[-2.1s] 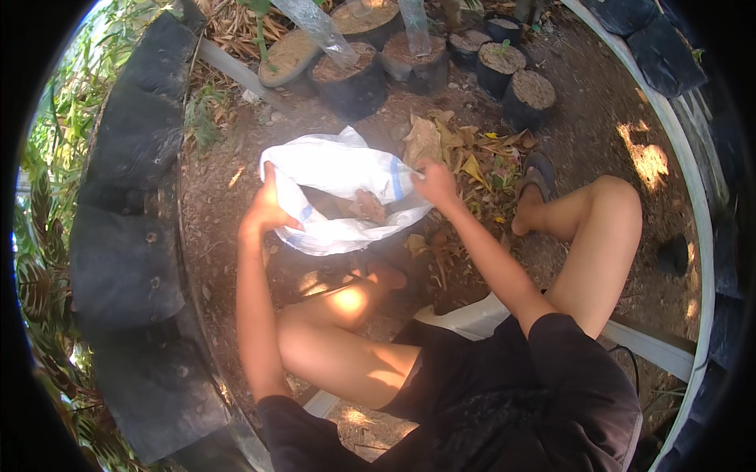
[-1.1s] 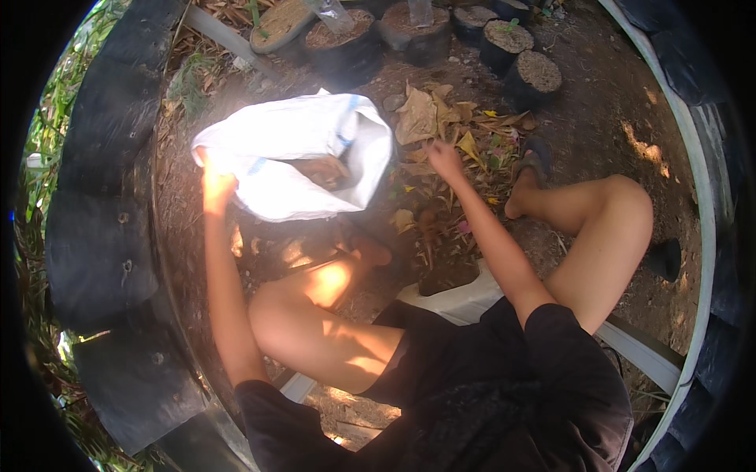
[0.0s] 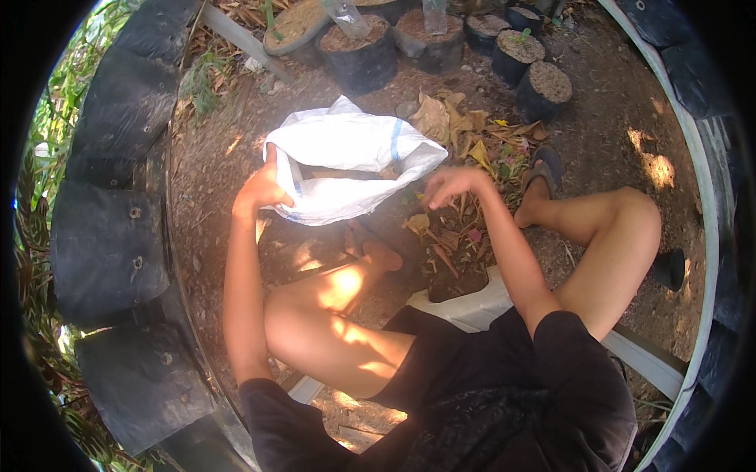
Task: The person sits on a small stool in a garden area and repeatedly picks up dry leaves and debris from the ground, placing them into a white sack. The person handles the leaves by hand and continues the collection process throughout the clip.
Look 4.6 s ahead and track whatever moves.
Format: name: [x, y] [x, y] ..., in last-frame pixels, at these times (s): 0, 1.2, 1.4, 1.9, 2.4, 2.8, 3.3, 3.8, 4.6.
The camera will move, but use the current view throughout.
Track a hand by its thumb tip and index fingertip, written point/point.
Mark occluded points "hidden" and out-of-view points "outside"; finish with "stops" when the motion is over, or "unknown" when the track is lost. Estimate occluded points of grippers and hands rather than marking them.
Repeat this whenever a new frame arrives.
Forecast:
small bunch of tan dry leaves: [417, 223] [420, 236] [419, 240] [394, 137] hidden hidden hidden hidden hidden
long narrow dry leaf: hidden hidden hidden hidden hidden hidden [451, 181] [450, 147] hidden
left hand: [288, 202]/[266, 145] [289, 219]/[269, 164] [294, 214]/[271, 158] [299, 206]/[280, 145] [296, 213]/[276, 153] [299, 213]/[281, 158] [295, 212]/[272, 153] [296, 212]/[271, 148] [301, 205]/[284, 133]
right hand: [434, 211]/[428, 201] [428, 244]/[424, 225] [424, 242]/[426, 232] [393, 151]/[402, 130] [458, 196]/[466, 185] [446, 224]/[449, 218] [445, 195]/[451, 192] [480, 131]/[470, 140] [481, 194]/[492, 195]

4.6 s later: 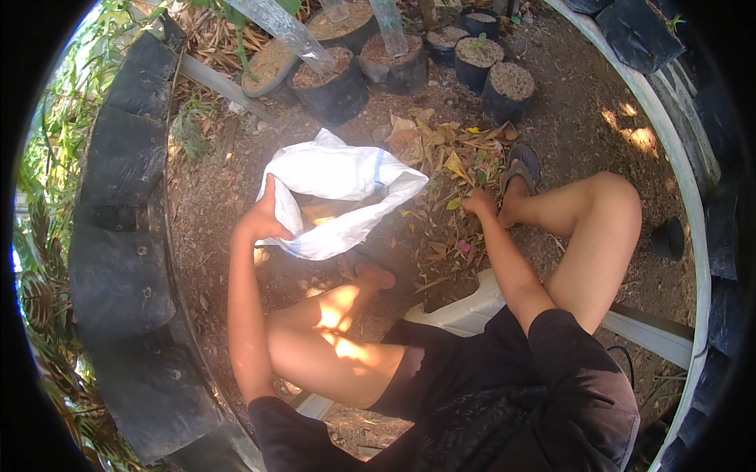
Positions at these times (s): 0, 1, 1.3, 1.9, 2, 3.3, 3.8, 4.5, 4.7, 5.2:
white woven sack: [335, 196] [331, 198] [326, 198] [313, 196] stops
handful of twigs and leaf scraps: hidden [447, 210] [439, 159] [340, 203] [348, 193] hidden hidden hidden hidden hidden
left hand: [288, 235]/[266, 172] [280, 250]/[256, 191] [281, 246]/[254, 191] [293, 233]/[254, 178] [291, 229]/[255, 180] [268, 263]/[243, 217] [268, 263]/[243, 221] [266, 273]/[242, 237] [269, 270]/[246, 234] [280, 256]/[256, 208]
right hand: [462, 203]/[474, 202] [442, 226]/[445, 215] [439, 165]/[446, 153] [354, 225]/[346, 193] [368, 206]/[365, 174] [421, 146]/[428, 123] [430, 183]/[431, 174] [410, 170]/[422, 150] [425, 164]/[429, 158] [437, 178]/[438, 172]

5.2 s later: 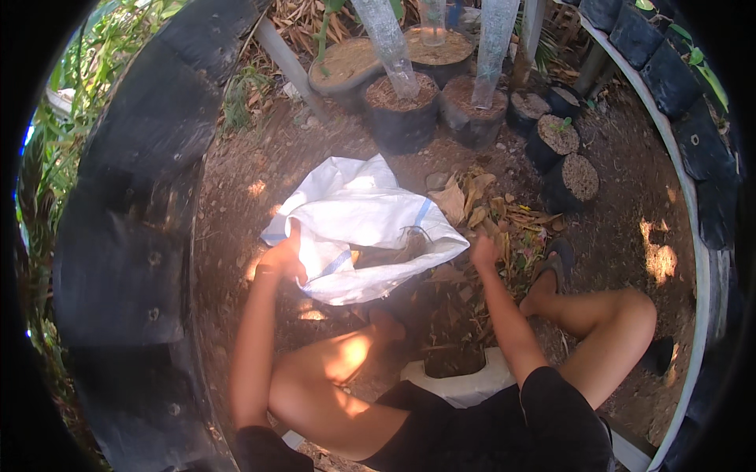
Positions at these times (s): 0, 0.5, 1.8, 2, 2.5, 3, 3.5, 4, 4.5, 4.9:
white woven sack: [361, 232] [361, 235] [364, 210] [372, 212] [371, 212] [376, 219] [369, 223] [368, 226] [370, 224] [363, 218]
bunch of yellow-brown leaves: [489, 232] [394, 243] hidden hidden hidden hidden hidden hidden hidden hidden
large oval brown leaf: hidden hidden hidden hidden hidden hidden [437, 281] [474, 283] [391, 229] [381, 229]
left hand: [303, 282]/[290, 220] [315, 273]/[301, 204] [291, 226]/[286, 175] [297, 249]/[304, 191] [319, 255]/[312, 233] [311, 245]/[308, 230] [307, 245]/[328, 230] [313, 247]/[339, 234] [303, 230]/[311, 200] [289, 232]/[280, 194]
right hand: [476, 245]/[478, 238] [410, 256]/[409, 228] [475, 246]/[486, 217] [469, 253]/[483, 229] [468, 267]/[475, 265] [443, 272]/[470, 249] [440, 293]/[449, 272] [481, 271]/[479, 262] [429, 243]/[434, 226] [429, 277]/[433, 251]

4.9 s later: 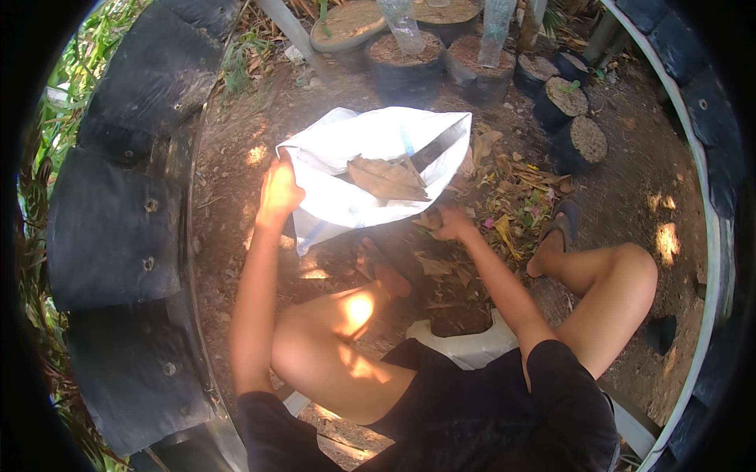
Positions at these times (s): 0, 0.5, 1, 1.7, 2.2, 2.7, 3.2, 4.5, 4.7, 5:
white woven sack: [367, 169] [362, 175] [369, 164] [379, 182] [381, 180] [380, 186] [379, 183] [358, 143] [375, 135] [391, 168]
large oval brown leaf: [386, 179] [387, 184] [411, 178] hidden hidden hidden hidden hidden hidden hidden
yellow leaf with long stalk: hidden hidden hidden hidden hidden [498, 176] [573, 113] hidden hidden hidden
left hand: [292, 184]/[283, 147] [287, 213]/[289, 183] [299, 155]/[287, 98] [306, 220]/[302, 213] [304, 199]/[302, 189] [310, 199]/[319, 174] [312, 176]/[311, 172] [266, 34]/[256, 4] [270, 23]/outside [305, 108]/[288, 79]
right hand: [435, 234]/[440, 207] [421, 255]/[422, 225] [447, 264]/[443, 247] [436, 260]/[436, 249] [443, 262]/[443, 262] [498, 190]/[503, 184] [568, 126]/[568, 120] [461, 245]/[470, 246] [429, 318]/[437, 318] [409, 349]/[418, 349]

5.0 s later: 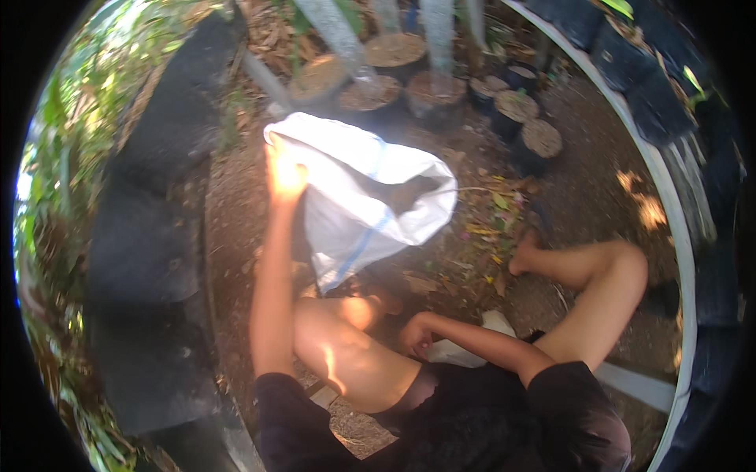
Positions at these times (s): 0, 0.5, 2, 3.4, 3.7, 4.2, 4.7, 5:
white woven sack: [364, 195] [353, 186] [336, 188] [350, 197] [357, 198] [343, 196] stops
large crumpled tan leaf: hidden hidden [426, 179] [373, 185] [355, 206] hidden hidden hidden
left hand: [290, 154]/[274, 131] [309, 134]/[288, 110] [281, 196]/[259, 157] [320, 172]/[316, 138] [315, 173]/[309, 135] [288, 194]/[268, 150] [284, 202]/[264, 157] [284, 199]/[266, 154]
right hand: [408, 360]/[418, 360] [453, 213]/[438, 225] [435, 210]/[443, 191] [399, 224]/[390, 208] [377, 242]/[365, 228] [463, 217]/[479, 209] [480, 233]/[498, 220] [470, 241]/[485, 226]

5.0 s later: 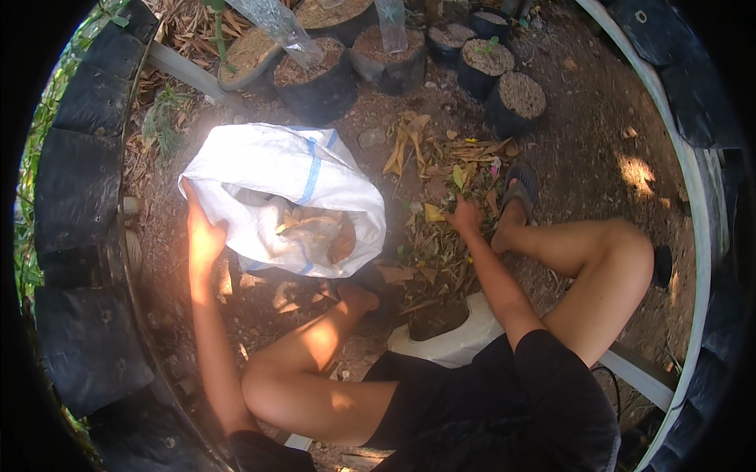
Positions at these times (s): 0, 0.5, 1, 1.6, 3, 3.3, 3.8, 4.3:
white woven sack: [287, 199] [288, 201] [299, 200] [308, 214] [252, 217] [257, 212] [277, 212] [279, 213]
handful of green and brown leaves: hidden [461, 192] [448, 196] [365, 238] hidden hidden hidden hidden
handful of leaf litter with pink petals: hidden hidden hidden hidden hidden hidden [422, 235] [389, 230]
left hand: [218, 223]/[184, 175] [214, 224]/[182, 179] [235, 221]/[205, 177] [263, 229]/[245, 154] [202, 208]/[152, 209] [210, 208]/[161, 204] [225, 206]/[190, 187] [231, 214]/[205, 195]
right hand: [445, 215]/[460, 196] [446, 199]/[475, 182] [436, 221]/[446, 204] [369, 246]/[366, 216] [361, 272]/[356, 262] [353, 261]/[354, 256] [413, 258]/[418, 251] [373, 234]/[377, 230]

